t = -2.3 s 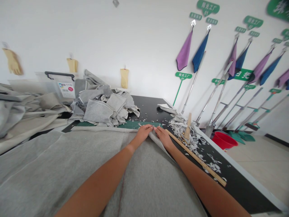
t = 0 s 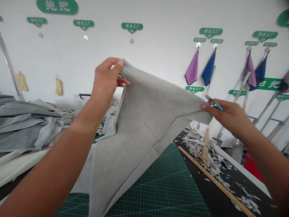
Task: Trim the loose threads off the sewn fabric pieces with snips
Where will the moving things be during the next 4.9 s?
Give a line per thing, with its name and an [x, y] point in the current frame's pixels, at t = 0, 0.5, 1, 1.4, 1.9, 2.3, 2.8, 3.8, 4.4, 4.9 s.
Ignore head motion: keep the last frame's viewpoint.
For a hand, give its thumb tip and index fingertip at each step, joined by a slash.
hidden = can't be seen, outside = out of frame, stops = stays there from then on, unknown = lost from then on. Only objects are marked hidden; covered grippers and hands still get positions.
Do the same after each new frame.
large gray fabric piece with red line: [140, 127] [142, 143] [144, 157] [139, 175] [147, 183] [146, 185] [147, 185] [146, 186] stops
blue-handled thread snips: [214, 104] [208, 92] [203, 80] [169, 128] [170, 141] [172, 142] [172, 141] [168, 141] hidden hidden

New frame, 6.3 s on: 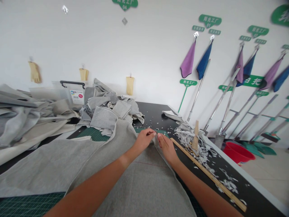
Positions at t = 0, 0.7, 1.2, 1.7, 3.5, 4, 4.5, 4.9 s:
large gray fabric piece with red line: [138, 178] [138, 176] [134, 174] [145, 167] [141, 183] [142, 182] [142, 179] [145, 167]
blue-handled thread snips: hidden [165, 133] [182, 118] [190, 105] hidden hidden [178, 146] [188, 133]
left hand: [155, 133]/[157, 135] [155, 136]/[155, 135] [127, 128]/[128, 130] [118, 109]/[116, 109] [92, 171]/[100, 174] [116, 142]/[112, 142] [117, 142]/[114, 142] [119, 124]/[118, 124]
right hand: [160, 135]/[160, 143] [160, 133]/[160, 135] [175, 119]/[176, 120] [182, 106]/[185, 109] unknown

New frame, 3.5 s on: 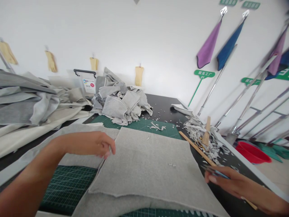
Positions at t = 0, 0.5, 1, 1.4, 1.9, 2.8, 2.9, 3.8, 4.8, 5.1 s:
large gray fabric piece with red line: [151, 169] [150, 168] [151, 166] [155, 155] [176, 85] [164, 141] [159, 144] [145, 151] [145, 151] [142, 162]
blue-handled thread snips: hidden hidden [188, 140] [201, 128] [286, 74] [262, 93] [222, 104] [189, 154] [201, 153] [200, 169]
left hand: [107, 153]/[113, 156] [126, 130]/[122, 130] [127, 130]/[124, 130] [130, 113]/[129, 113] [116, 51]/[113, 45] [112, 77]/[111, 78] [119, 89]/[117, 90] [115, 142]/[111, 141] unknown

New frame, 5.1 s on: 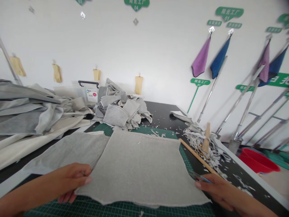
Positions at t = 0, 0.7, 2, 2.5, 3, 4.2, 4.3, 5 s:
large gray fabric piece with red line: [142, 170] [143, 168] [148, 177] [150, 177] [147, 176] [117, 176] [118, 174] [127, 171]
blue-handled thread snips: [200, 178] [171, 139] [205, 181] [194, 169] [192, 173] [112, 149] [119, 146] [149, 152]
left hand: [93, 176]/[85, 183] [125, 137]/[129, 128] [105, 183]/[108, 185] [118, 179]/[119, 182] [118, 181]/[119, 182] [102, 151]/[105, 153] [103, 156]/[102, 155] [115, 155]/[116, 153]
right hand: [196, 179]/[202, 189] [170, 142]/[169, 137] [199, 182]/[198, 177] [189, 171]/[197, 184] [189, 176]/[201, 186] [107, 154]/[119, 159] [115, 150]/[123, 156] [146, 154]/[156, 159]

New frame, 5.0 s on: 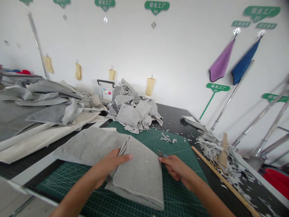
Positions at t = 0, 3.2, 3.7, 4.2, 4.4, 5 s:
large gray fabric piece with red line: [140, 172] [59, 113] stops
blue-handled thread snips: [163, 156] [164, 154] [166, 155] [171, 154] [173, 153] [171, 152]
smaller folded gray fabric piece: [88, 146] [100, 149] [109, 149] [144, 155] [146, 158] [145, 164]
white ribbed fabric piece: hidden [107, 129] [110, 129] [141, 137] [145, 140] [145, 141]
left hand: [131, 154]/[130, 152] [97, 129]/[96, 125] [101, 135]/[101, 131] [131, 139]/[131, 140] [141, 135]/[138, 139] [141, 130]/[135, 134]
right hand: [160, 157]/[169, 165] [161, 155]/[163, 163] [162, 155]/[163, 165] unknown

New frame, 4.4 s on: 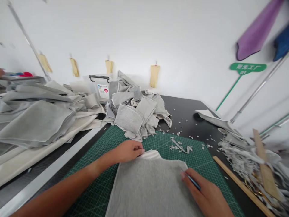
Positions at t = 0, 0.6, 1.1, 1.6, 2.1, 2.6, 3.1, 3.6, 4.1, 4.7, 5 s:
blue-handled thread snips: [191, 180] [187, 174] [195, 184] [191, 175] [190, 174] [191, 177] [175, 187] [178, 196] outside outside outside
smaller folded gray fabric piece: [151, 190] [151, 191] [148, 194] [149, 187] [150, 198] [153, 206] outside outside outside outside outside
white ribbed fabric piece: [150, 155] [150, 155] [150, 155] [150, 155] [150, 155] [151, 157] [151, 166] [150, 168] [99, 156] [53, 182] [53, 182]
left hand: [143, 151]/[140, 155] [144, 142]/[136, 148] [138, 134]/[133, 140] [135, 132]/[131, 138] [139, 139]/[139, 147] [144, 160]/[143, 159] [143, 169]/[144, 167] [142, 165]/[142, 163] [90, 141]/[92, 138] [108, 187]/[115, 181] unknown
right hand: [183, 177]/[184, 181] [185, 172]/[183, 172] [188, 182]/[188, 180] [186, 172]/[186, 172] [185, 170]/[184, 168] [188, 177]/[185, 170] [172, 188]/[170, 178] [174, 198]/[176, 191] outside outside outside

